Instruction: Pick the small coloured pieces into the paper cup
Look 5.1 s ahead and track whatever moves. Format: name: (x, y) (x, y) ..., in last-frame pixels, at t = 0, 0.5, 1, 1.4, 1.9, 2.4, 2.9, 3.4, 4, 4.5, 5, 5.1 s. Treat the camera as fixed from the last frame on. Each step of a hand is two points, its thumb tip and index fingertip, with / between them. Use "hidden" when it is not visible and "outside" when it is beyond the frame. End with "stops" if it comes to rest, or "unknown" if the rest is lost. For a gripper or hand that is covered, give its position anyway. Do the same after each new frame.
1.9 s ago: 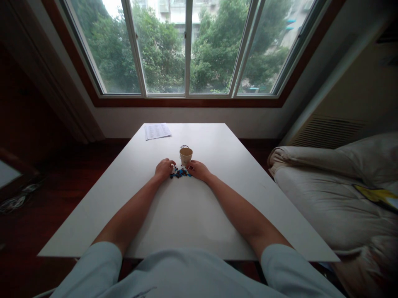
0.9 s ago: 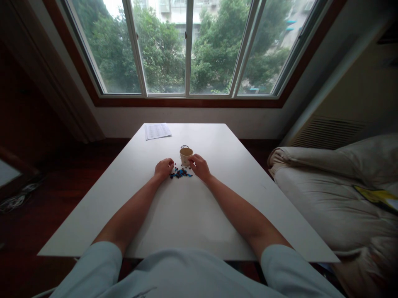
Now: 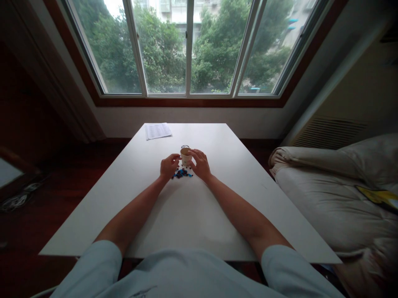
left hand: (178, 159)/(180, 156) (182, 154)/(182, 147) (176, 156)/(179, 152) (174, 163)/(176, 161) (176, 169)/(177, 169) (177, 167)/(177, 169) (177, 168)/(177, 170) (176, 166)/(177, 167) (171, 173)/(174, 175) (175, 172)/(177, 173) stops
right hand: (191, 161)/(189, 152) (195, 158)/(193, 152) (196, 158)/(193, 154) (195, 161)/(193, 161) (190, 171)/(187, 169) stops

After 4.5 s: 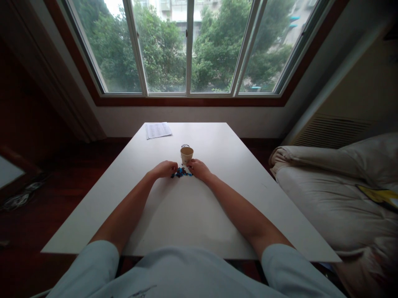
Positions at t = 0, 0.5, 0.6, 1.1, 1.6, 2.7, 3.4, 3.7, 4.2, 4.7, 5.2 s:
left hand: (175, 171)/(177, 172) (174, 171)/(179, 170) (174, 170)/(179, 170) (175, 168)/(179, 168) (174, 168)/(176, 169) (176, 170)/(179, 170) (177, 171)/(179, 171) (178, 171)/(181, 170) (178, 170)/(180, 169) (177, 169)/(179, 169) (181, 157)/(179, 155)
right hand: (190, 168)/(187, 168) (189, 168)/(187, 169) (189, 169)/(187, 169) (189, 168)/(187, 169) (189, 168)/(187, 168) (190, 166)/(188, 166) (191, 151)/(188, 152) (192, 150)/(189, 152) (194, 150)/(191, 150) (201, 155)/(197, 153) (200, 158)/(196, 157)

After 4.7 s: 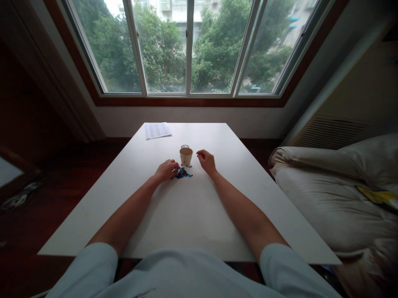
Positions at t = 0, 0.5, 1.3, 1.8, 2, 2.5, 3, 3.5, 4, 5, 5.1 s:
left hand: (177, 170)/(178, 170) (181, 157)/(179, 156) (182, 153)/(184, 148) (171, 167)/(174, 166) (170, 167)/(174, 163) (176, 170)/(179, 164) (181, 176)/(181, 164) (183, 170)/(181, 166) (184, 173)/(183, 164) (175, 176)/(178, 168) (176, 175)/(180, 167)
right hand: (201, 156)/(197, 154) (200, 159)/(196, 157) (197, 160)/(194, 160) (183, 173)/(186, 168) (178, 177)/(183, 170) (180, 174)/(184, 169) (189, 177)/(193, 170) (187, 172)/(191, 169) (192, 170)/(193, 165) stops

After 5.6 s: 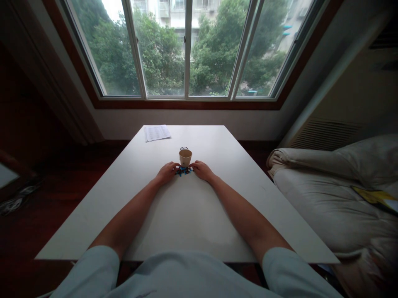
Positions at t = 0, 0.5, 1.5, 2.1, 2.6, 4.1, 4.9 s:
left hand: (177, 169)/(181, 166) (177, 170)/(181, 167) (172, 167)/(177, 167) (172, 167)/(176, 168) (173, 168)/(176, 169) (172, 170)/(175, 168) (171, 166)/(173, 165)
right hand: (193, 167)/(189, 167) (194, 168)/(188, 168) (195, 171)/(194, 170) (196, 166)/(195, 166) (196, 163)/(194, 162) (200, 159)/(197, 159) (199, 160)/(196, 160)

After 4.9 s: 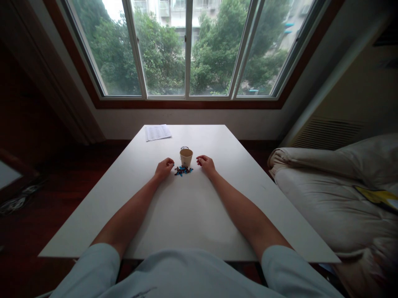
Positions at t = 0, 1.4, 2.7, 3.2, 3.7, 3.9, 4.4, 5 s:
left hand: (172, 165)/(173, 164) (176, 166)/(180, 166) (180, 169)/(186, 167) (182, 167)/(189, 159) (183, 167)/(187, 156) (183, 167)/(187, 156) (182, 167)/(186, 156) (179, 167)/(183, 165)
right hand: (200, 159)/(197, 159) (199, 160)/(197, 160) (199, 160)/(196, 160) (199, 160)/(196, 160) (198, 160)/(196, 160) (199, 160)/(196, 160) (197, 164)/(194, 164) (193, 172)/(191, 170)

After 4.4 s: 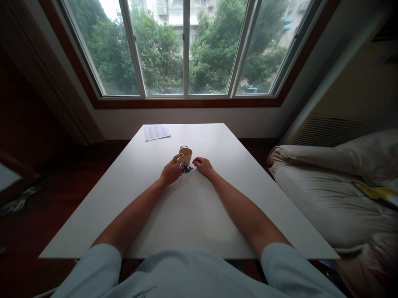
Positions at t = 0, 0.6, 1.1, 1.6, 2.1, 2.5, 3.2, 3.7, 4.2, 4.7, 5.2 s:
left hand: (182, 167)/(185, 155) (178, 166)/(182, 165) stops
right hand: (196, 163)/(193, 164) (192, 171)/(190, 169) (191, 170)/(187, 168) (191, 170)/(188, 169) (191, 169)/(188, 168) (192, 165)/(191, 165) (200, 157)/(199, 157) (201, 151)/(198, 152) (190, 159)/(186, 151) (188, 162)/(187, 152) (197, 156)/(197, 151)

